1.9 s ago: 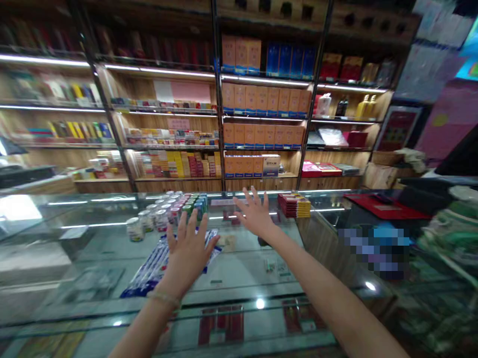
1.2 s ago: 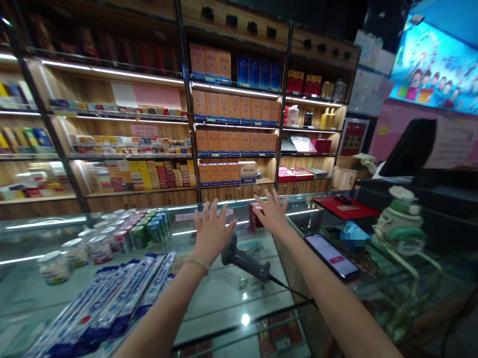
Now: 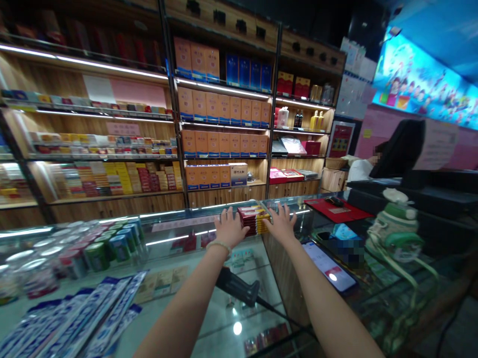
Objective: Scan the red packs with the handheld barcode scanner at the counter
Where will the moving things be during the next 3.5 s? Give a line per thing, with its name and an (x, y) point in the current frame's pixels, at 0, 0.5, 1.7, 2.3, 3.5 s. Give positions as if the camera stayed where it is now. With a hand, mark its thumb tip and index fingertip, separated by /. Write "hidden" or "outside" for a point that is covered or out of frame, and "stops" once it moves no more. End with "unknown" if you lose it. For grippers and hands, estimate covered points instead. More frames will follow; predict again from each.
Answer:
red and yellow flat pack: (253, 212) (253, 212) (253, 214) (228, 203) (192, 230)
left hand: (248, 227)/(238, 215) (251, 230)/(241, 218) (245, 224)/(241, 225) (214, 217)/(210, 216) (179, 244)/(169, 215)
right hand: (265, 219)/(269, 210) (265, 220)/(268, 215) (265, 220)/(268, 216) (245, 205)/(247, 204) (215, 225)/(217, 229)

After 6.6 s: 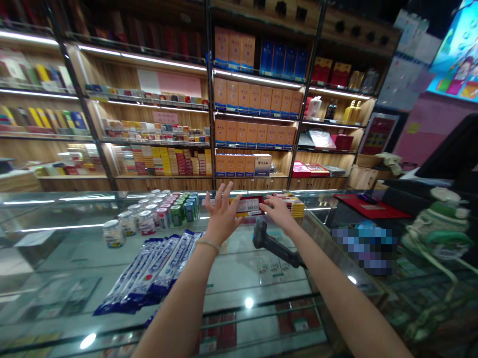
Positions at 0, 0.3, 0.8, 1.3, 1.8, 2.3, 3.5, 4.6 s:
dark handheld barcode scanner: (274, 246) (274, 246) (267, 240) (269, 235) (268, 235) (266, 238) (263, 239) (268, 246)

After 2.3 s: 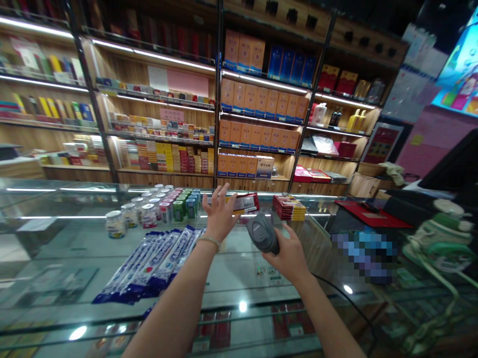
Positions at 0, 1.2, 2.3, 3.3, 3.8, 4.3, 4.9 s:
red and yellow flat pack: (243, 204) (244, 203) (244, 202) (263, 218) (250, 204) (256, 198) (245, 193)
dark handheld barcode scanner: (267, 238) (263, 240) (278, 256) stops
left hand: (236, 214)/(237, 197) (236, 212)/(236, 195) (240, 211)/(240, 192) (254, 218)/(258, 201) (253, 214)/(246, 192) (245, 208)/(239, 186) (232, 205)/(229, 182)
right hand: (266, 248)/(266, 237) (254, 240)/(264, 228) (254, 203)/(255, 210) (260, 201)/(254, 202) (263, 199)/(260, 205) unknown

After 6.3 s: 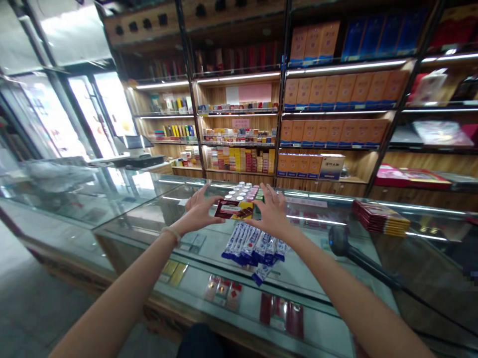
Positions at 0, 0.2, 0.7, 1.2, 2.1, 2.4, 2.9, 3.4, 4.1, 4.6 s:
red and yellow flat pack: (235, 210) (223, 216) (217, 223) (218, 227) (218, 226) (218, 225) (223, 217) stops
left hand: (223, 221)/(222, 200) (212, 227)/(212, 206) (206, 233)/(208, 215) (208, 235)/(209, 218) (206, 229)/(208, 224) (208, 227)/(209, 218) (211, 222)/(211, 205) (234, 210)/(236, 196) (294, 199)/(292, 187) (342, 196)/(339, 184)
right hand: (244, 219)/(253, 204) (231, 224)/(242, 210) (223, 232)/(233, 219) (223, 234)/(233, 224) (226, 234)/(231, 224) (225, 230)/(231, 220) (232, 224)/(233, 206) (265, 216)/(265, 199) (345, 212)/(344, 198) (382, 206)/(383, 193)

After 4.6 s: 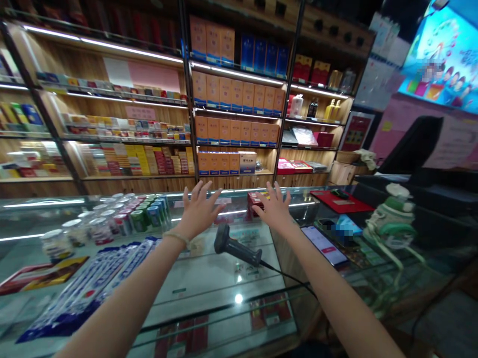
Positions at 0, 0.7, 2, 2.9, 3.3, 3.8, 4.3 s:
red and yellow flat pack: (258, 199) (258, 199) (262, 198) (261, 197) (255, 193) (230, 196) (217, 202)
left hand: (222, 204)/(221, 191) (252, 198)/(246, 186) (260, 214)/(253, 207) (251, 207)/(246, 206) (243, 202)/(239, 202) (213, 206)/(211, 206) (199, 213)/(197, 212)
right hand: (254, 206)/(256, 194) (268, 198)/(273, 187) (272, 205)/(276, 205) (270, 204)/(273, 203) (266, 198)/(268, 199) (245, 200)/(245, 202) (232, 205)/(232, 207)

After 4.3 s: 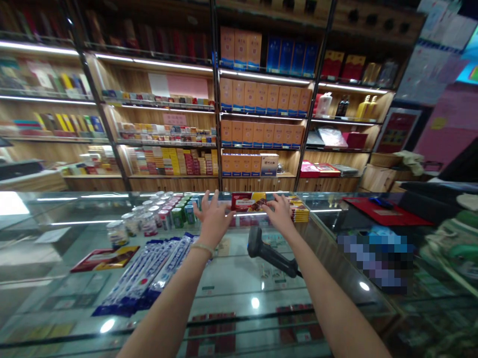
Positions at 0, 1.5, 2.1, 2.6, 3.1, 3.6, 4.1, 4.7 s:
red and yellow flat pack: (249, 202) (235, 213) (246, 217) (248, 211) (249, 213) (246, 207) (243, 207) (241, 208)
dark handheld barcode scanner: (270, 254) (270, 254) (270, 254) (270, 254) (270, 254) (270, 254) (270, 254) (266, 242)
left hand: (233, 212)/(231, 211) (237, 215)/(230, 199) (251, 227)/(245, 205) (249, 226)/(229, 190) (243, 225)/(239, 201) (239, 221)/(235, 200) (236, 221)/(233, 199) (235, 220)/(231, 199)
right hand: (264, 206)/(263, 208) (243, 224)/(239, 219) (256, 224)/(255, 201) (258, 221)/(261, 202) (259, 221)/(261, 203) (259, 219)/(261, 194) (259, 260)/(266, 237) (264, 251)/(267, 242)

